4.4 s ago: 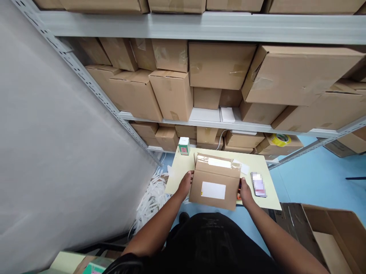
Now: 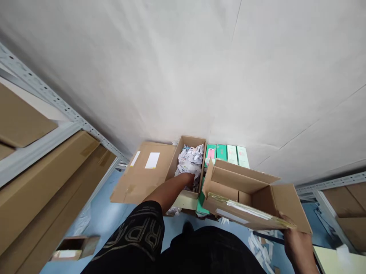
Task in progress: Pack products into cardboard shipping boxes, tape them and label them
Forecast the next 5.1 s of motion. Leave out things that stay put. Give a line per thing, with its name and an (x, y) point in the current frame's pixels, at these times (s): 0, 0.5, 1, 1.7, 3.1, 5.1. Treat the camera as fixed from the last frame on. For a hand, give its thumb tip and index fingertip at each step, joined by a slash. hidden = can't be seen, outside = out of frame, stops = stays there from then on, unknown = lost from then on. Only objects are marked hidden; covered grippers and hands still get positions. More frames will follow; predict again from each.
brown cardboard shipping box with white label: (249, 199) (249, 196) (246, 193) (241, 189) outside outside
crumpled printed paper wad: hidden (195, 151) (197, 149) (224, 160) outside outside

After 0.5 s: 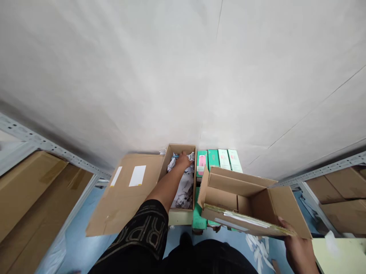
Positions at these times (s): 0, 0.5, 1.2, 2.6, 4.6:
brown cardboard shipping box with white label: (246, 202) (242, 199) (237, 195) (338, 272) outside
crumpled printed paper wad: (186, 159) (188, 157) (219, 173) outside outside
left hand: (192, 162)/(186, 155) (188, 158)/(186, 157) (218, 184)/(220, 173) (342, 261)/(335, 238) unknown

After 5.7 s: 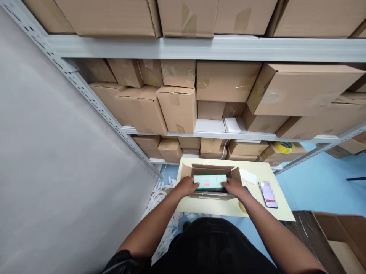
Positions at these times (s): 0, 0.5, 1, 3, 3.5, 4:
brown cardboard shipping box with white label: (210, 183) (213, 185) (214, 186) outside outside outside
green and white product carton: (210, 182) (210, 190) (215, 193) outside outside outside
crumpled printed paper wad: hidden (208, 182) (211, 183) outside outside outside
left hand: (199, 184)/(196, 187) (187, 191)/(186, 184) (197, 195)/(195, 195) outside unknown
right hand: (219, 182)/(223, 185) (238, 190)/(239, 188) (234, 193)/(232, 191) outside outside outside

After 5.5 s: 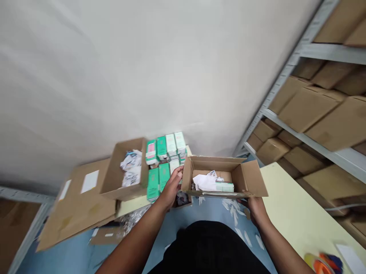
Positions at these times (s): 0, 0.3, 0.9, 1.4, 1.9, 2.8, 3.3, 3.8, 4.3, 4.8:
brown cardboard shipping box with white label: (220, 178) (260, 185) (309, 205) (315, 195) (311, 195) (311, 200) (312, 198) (312, 199) (305, 196) (305, 196)
blue and orange tape dispenser: (325, 265) (325, 265) (325, 265) (325, 265) (325, 265) (325, 265) (316, 254) outside (322, 195) (309, 187)
green and white product carton: (221, 186) (260, 195) (302, 212) (301, 206) (301, 206) hidden hidden hidden hidden hidden
crumpled printed paper wad: (218, 179) (264, 186) (313, 202) (320, 194) hidden hidden hidden hidden hidden hidden
crumpled white packing paper: (205, 181) (254, 184) (307, 195) (319, 182) (319, 182) hidden hidden hidden hidden hidden
left hand: (181, 172)/(186, 167) (234, 175)/(229, 169) (293, 181)/(288, 179) (295, 177)/(298, 173) (287, 185)/(293, 184) (304, 185)/(303, 184) (302, 185)/(308, 189) (300, 187)/(306, 192) (302, 178)/(302, 182) (301, 176)/(299, 179)
right hand: (242, 190)/(243, 192) (283, 203)/(281, 204) (327, 234)/(316, 230) (344, 233)/(336, 225) (328, 219)/(328, 217) (329, 229)/(334, 230) (321, 257)/(324, 264) outside (328, 204)/(338, 196) (316, 196)/(324, 188)

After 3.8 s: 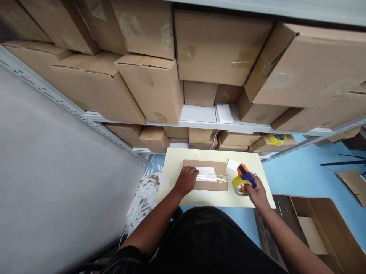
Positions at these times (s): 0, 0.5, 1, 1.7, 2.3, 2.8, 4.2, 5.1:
blue and orange tape dispenser: (243, 180) (207, 171) (197, 174) (205, 173) (203, 173) (224, 174) (232, 187) (231, 186)
left hand: (195, 176)/(200, 174) (189, 172)/(192, 172) (187, 168)/(189, 172) (171, 170)/(174, 173) (183, 172)/(184, 162) (195, 181)/(191, 165) (183, 175)/(180, 163) (181, 189)/(180, 182)
right hand: (246, 183)/(246, 174) (213, 175)/(211, 162) (205, 178)/(203, 165) (212, 177)/(210, 164) (213, 178)/(207, 164) (231, 178)/(227, 165) (238, 187)/(238, 187) (221, 188)/(219, 187)

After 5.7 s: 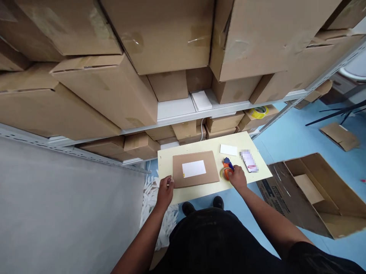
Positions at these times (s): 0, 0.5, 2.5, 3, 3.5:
blue and orange tape dispenser: (227, 169) (231, 168) hidden hidden (216, 201)
left hand: (172, 179)/(172, 176) (219, 165)/(218, 171) (219, 170)/(220, 168) (221, 164)/(222, 162) (169, 181)/(180, 164)

